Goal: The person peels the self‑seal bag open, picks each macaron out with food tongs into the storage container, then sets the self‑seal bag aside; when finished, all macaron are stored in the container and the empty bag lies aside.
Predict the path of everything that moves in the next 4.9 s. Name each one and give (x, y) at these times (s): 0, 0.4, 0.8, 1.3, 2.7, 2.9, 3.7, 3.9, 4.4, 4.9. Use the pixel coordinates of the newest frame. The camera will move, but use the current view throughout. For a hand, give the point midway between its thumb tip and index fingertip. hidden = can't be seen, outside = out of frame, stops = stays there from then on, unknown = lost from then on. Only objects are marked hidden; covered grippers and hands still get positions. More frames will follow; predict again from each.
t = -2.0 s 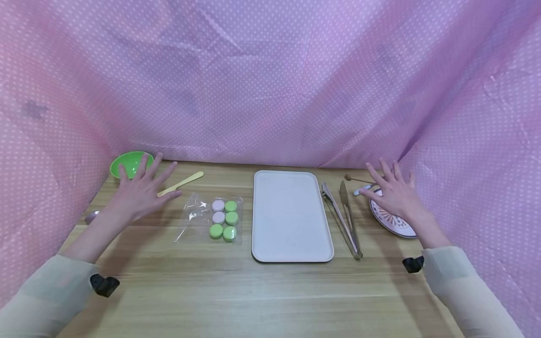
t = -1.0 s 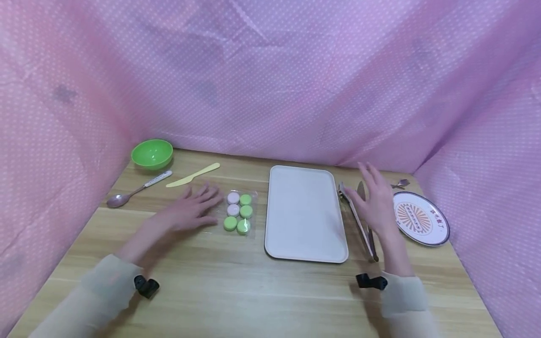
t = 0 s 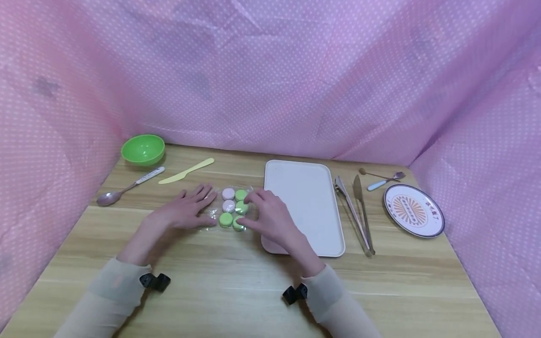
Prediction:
right hand: (238, 215) (236, 231) (241, 231) (242, 227) (242, 228) (240, 233) (250, 224) (254, 223) (250, 224) (248, 222)

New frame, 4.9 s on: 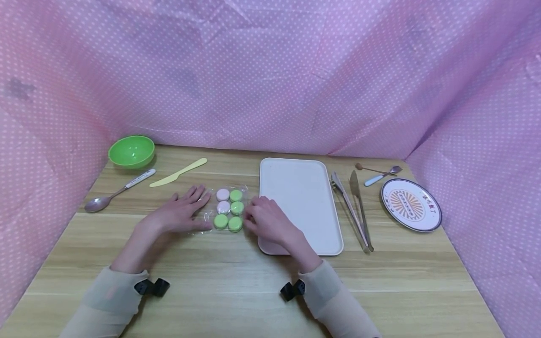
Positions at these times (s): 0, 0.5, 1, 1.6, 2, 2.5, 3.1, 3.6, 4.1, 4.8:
right hand: (243, 224) (250, 222) (250, 222) (245, 215) (250, 214) (246, 212) (246, 207) (250, 206) (246, 201) (258, 202)

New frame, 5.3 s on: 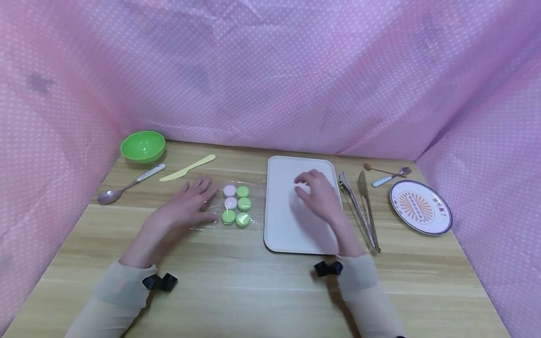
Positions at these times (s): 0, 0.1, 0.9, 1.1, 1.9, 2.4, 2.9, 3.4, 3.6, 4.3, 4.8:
metal food tongs: (361, 211) (361, 211) (361, 211) (361, 211) (363, 211) (362, 211) (361, 212) (362, 212) (363, 212) (326, 183) (300, 193)
left hand: (215, 202) (215, 203) (214, 206) (214, 207) (216, 212) (214, 216) (210, 213) (210, 206) (210, 202) (204, 200) (198, 196)
right hand: (295, 186) (311, 184) (361, 193) (361, 195) (359, 198) (359, 198) (359, 198) (361, 196) (363, 195) (322, 183) (292, 195)

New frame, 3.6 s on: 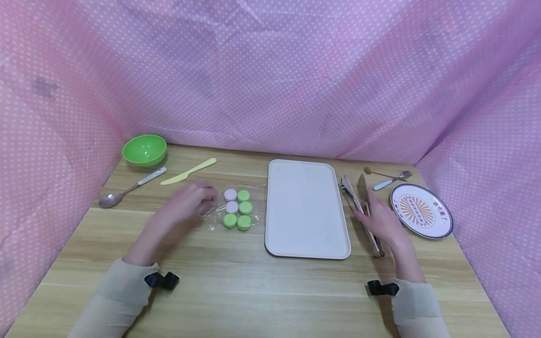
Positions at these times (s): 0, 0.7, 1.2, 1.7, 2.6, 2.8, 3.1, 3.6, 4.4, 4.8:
metal food tongs: (363, 215) (327, 187) (301, 196) (294, 204) (284, 205) (279, 204) (276, 203) (286, 203) (274, 203) (275, 202)
left hand: (212, 205) (206, 203) (200, 199) stops
right hand: (364, 198) (322, 186) (293, 198) (284, 207) (273, 210) (270, 208) (268, 207) (277, 208) (266, 209) (267, 209)

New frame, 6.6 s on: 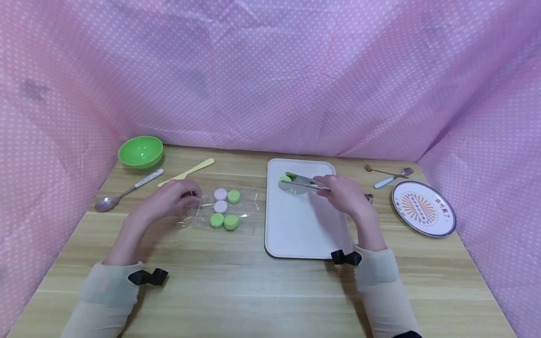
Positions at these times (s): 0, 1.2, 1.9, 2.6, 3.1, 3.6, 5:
metal food tongs: (322, 187) (322, 188) (322, 188) (307, 195) (287, 203) (277, 198) (275, 199)
right hand: (314, 187) (314, 188) (314, 188) (297, 196) (277, 209) (266, 203) (266, 205)

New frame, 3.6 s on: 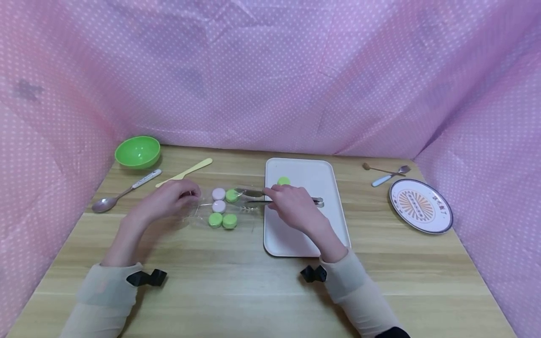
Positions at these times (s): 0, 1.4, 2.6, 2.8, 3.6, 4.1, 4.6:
metal food tongs: (276, 197) (274, 198) (292, 196) (315, 189) (349, 191) stops
green macaron: (232, 195) (236, 199) (251, 194) (274, 181) (308, 182) stops
right hand: (265, 202) (265, 204) (283, 199) (306, 190) (339, 190) stops

